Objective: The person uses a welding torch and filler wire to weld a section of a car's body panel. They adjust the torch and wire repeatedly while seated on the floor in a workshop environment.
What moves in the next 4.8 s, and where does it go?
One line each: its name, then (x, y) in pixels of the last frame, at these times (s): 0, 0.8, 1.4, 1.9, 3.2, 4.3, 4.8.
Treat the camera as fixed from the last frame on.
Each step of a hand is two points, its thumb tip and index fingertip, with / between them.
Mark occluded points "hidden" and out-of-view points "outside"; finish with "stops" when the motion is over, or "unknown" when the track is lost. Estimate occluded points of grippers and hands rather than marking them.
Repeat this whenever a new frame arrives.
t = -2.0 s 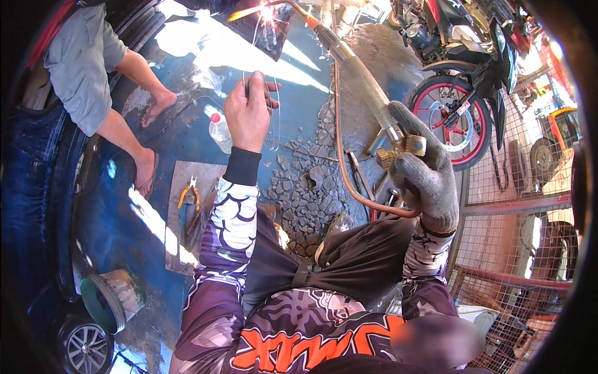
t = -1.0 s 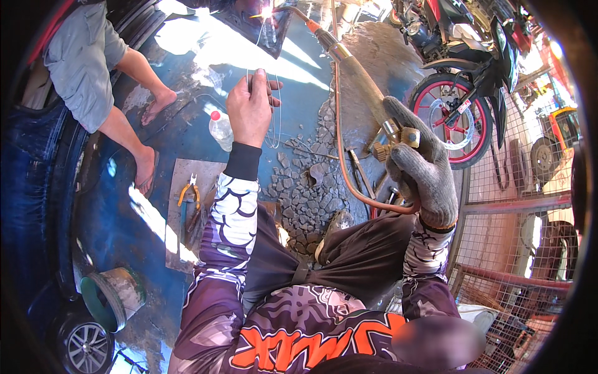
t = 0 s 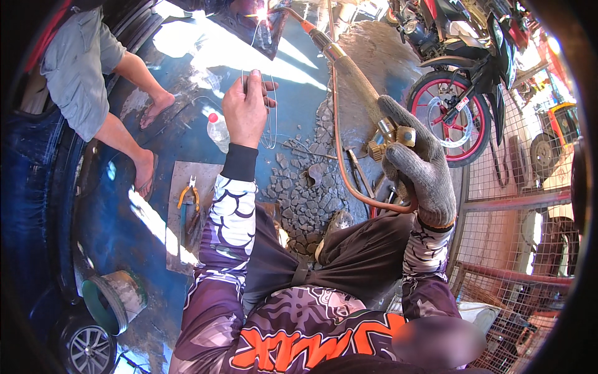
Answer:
brass welding torch: (360, 86) (359, 86) (360, 87) (359, 87) (359, 88) (359, 90) (393, 94)
looped filler wire: (263, 97) (263, 97) (263, 97) (262, 97) (263, 97) (265, 103) (290, 108)
left hand: (254, 71)/(265, 91) (254, 71)/(266, 90) (255, 72)/(264, 94) (254, 71)/(265, 91) (256, 71)/(264, 93) (260, 78)/(267, 100) (293, 103)/(290, 119)
right hand: (388, 150)/(387, 106) (389, 150)/(387, 108) (387, 151)/(387, 108) (388, 152)/(386, 109) (388, 152)/(386, 107) (386, 155)/(384, 112) (417, 164)/(419, 119)

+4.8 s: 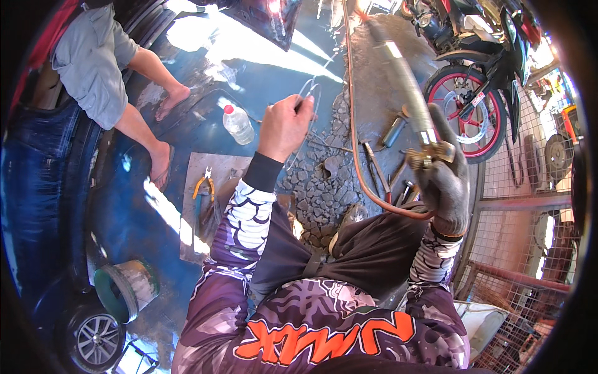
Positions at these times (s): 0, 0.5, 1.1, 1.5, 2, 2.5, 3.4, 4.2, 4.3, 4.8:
brass welding torch: (410, 92) (439, 121) (345, 137) (355, 131) (320, 127) (314, 122) stops
looped filler wire: (306, 103) (313, 113) (327, 155) (310, 126) (261, 99) (268, 108) (272, 102) stops
left hand: (309, 97)/(306, 113) (316, 124)/(310, 125) (323, 164)/(314, 166) (309, 135)/(298, 145) (245, 68)/(261, 69) (260, 82)/(277, 91) (264, 80)/(281, 90) stops
right hand: (433, 166)/(436, 119) (438, 168)/(433, 154) (366, 201)/(369, 167) (365, 190)/(373, 165) (329, 180)/(337, 155) (316, 168)/(326, 144) (323, 160)/(327, 141) stops

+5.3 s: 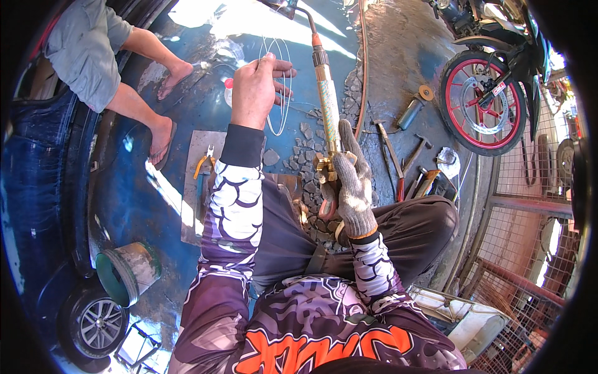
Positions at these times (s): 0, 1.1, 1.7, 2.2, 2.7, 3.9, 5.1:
brass welding torch: (328, 102) (328, 102) (329, 102) (328, 102) (328, 101) (327, 100) (398, 112)
right hand: (336, 155)/(343, 128) (338, 157)/(341, 131) (335, 156)/(343, 128) (336, 157)/(344, 129) (337, 156)/(342, 130) (336, 154)/(342, 127) (397, 170)/(400, 138)

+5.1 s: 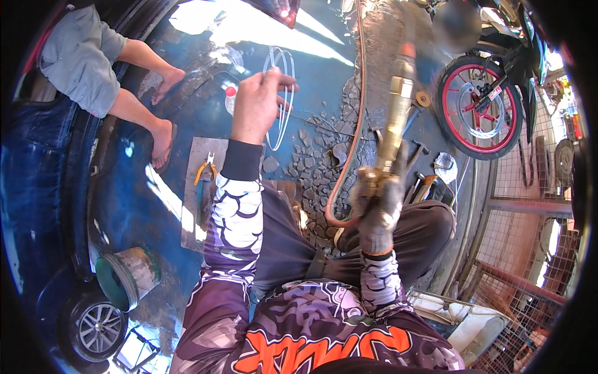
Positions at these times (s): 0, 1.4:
brass welding torch: (395, 122) (365, 115)
looped filler wire: (279, 96) (308, 96)
left hand: (274, 70)/(292, 84) (300, 111)/(294, 119)
right hand: (394, 177)/(397, 146) (371, 192)/(384, 160)

